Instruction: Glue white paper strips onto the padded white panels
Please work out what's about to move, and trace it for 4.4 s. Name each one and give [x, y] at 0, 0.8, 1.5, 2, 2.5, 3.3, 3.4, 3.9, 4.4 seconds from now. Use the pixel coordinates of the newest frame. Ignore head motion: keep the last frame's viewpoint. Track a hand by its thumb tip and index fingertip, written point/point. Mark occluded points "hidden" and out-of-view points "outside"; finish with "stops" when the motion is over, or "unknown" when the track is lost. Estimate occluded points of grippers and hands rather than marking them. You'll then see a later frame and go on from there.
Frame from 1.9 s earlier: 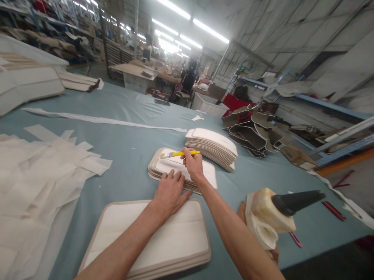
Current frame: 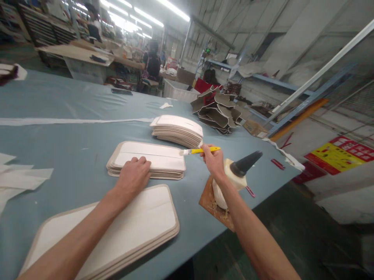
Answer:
yellow-handled glue brush: [200, 151] [210, 167] [197, 167] [178, 156] [178, 162] stops
padded white panel: [150, 156] [150, 153] [136, 129] [123, 134] [120, 156] [120, 225] [116, 232] [118, 233] [119, 230]
left hand: [148, 172]/[149, 170] [146, 158]/[144, 161] [120, 140]/[119, 140] [101, 149]/[101, 150] [104, 173]/[109, 180] [106, 267]/[114, 273] [101, 274]/outside [98, 276]/outside [102, 273]/outside
right hand: [202, 143]/[201, 150] [224, 160]/[217, 167] [207, 163]/[201, 167] [186, 150]/[182, 156] [197, 170]/[192, 176] [175, 225]/[187, 235] [173, 227]/[185, 238] stops

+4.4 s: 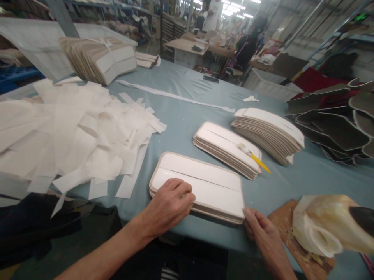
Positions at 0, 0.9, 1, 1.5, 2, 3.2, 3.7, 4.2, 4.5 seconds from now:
padded white panel: [198, 181] [192, 180] [193, 180] [191, 184] stops
white paper strip: hidden hidden hidden hidden hidden hidden hidden [102, 115] [106, 99]
left hand: [190, 199]/[189, 205] [197, 209]/[191, 200] [199, 213]/[191, 199] [192, 214]/[184, 191] [196, 163]/[186, 157] [134, 151]/[132, 139] [66, 145]/[64, 139] [80, 147]/[80, 142] [85, 144]/[90, 137]
right hand: [244, 208]/[247, 227] [190, 162]/[192, 164] [190, 166]/[195, 172] [207, 166]/[206, 155] [218, 226]/[221, 176] unknown

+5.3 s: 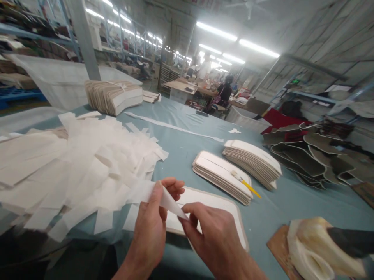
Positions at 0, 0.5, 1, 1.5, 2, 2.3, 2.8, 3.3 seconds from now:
white paper strip: [167, 201] [192, 218] [198, 214] [193, 212] [191, 211] [192, 212] stops
left hand: [162, 182]/[172, 183] [217, 231]/[217, 229] [222, 265]/[220, 240] [172, 232]/[177, 226] [162, 226]/[166, 217] [162, 220]/[164, 209] [161, 212]/[162, 202] [161, 216]/[173, 202]
right hand: [188, 213]/[186, 213] [192, 217]/[195, 229] [186, 198]/[192, 209] [182, 198]/[186, 205] stops

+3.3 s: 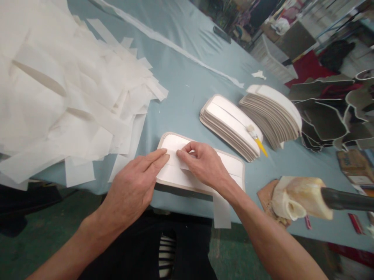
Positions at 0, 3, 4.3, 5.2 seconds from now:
white paper strip: [198, 168] [192, 162] [200, 160] [200, 160]
right hand: [178, 152]/[181, 159] [246, 173]/[249, 173] [220, 149]/[217, 143] [224, 150]/[217, 147]

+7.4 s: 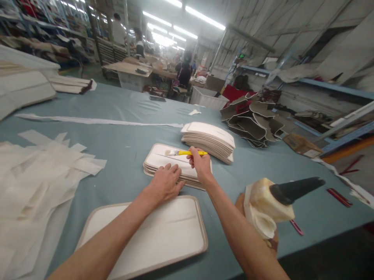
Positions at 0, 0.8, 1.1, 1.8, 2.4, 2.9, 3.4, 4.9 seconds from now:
yellow-handled glue brush: [186, 153] [190, 156] [212, 162] [224, 168] [175, 149] [172, 151] [208, 161] [323, 245]
right hand: [192, 145]/[190, 153] [192, 151]/[192, 157] [214, 157]/[214, 163] [226, 162]/[228, 171] [177, 143]/[178, 148] [174, 148]/[173, 151] [212, 157]/[210, 160] [340, 239]/[324, 242]

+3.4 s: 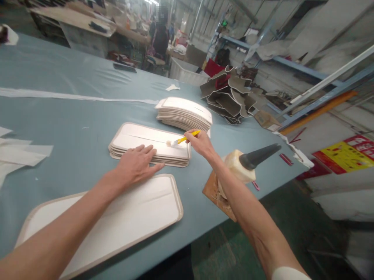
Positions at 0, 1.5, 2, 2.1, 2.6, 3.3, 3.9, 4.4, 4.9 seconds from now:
yellow-handled glue brush: [183, 138] [267, 194] [253, 186] [252, 182] [245, 178] [248, 182] stops
padded white panel: [151, 142] [151, 142] [151, 142] [151, 142] [151, 142] [151, 142] [152, 139] [150, 137] [140, 136]
right hand: [186, 134]/[184, 138] [283, 190]/[272, 193] [258, 184]/[253, 186] [255, 182]/[251, 186] [250, 184]/[248, 183] [195, 159]/[191, 161] unknown

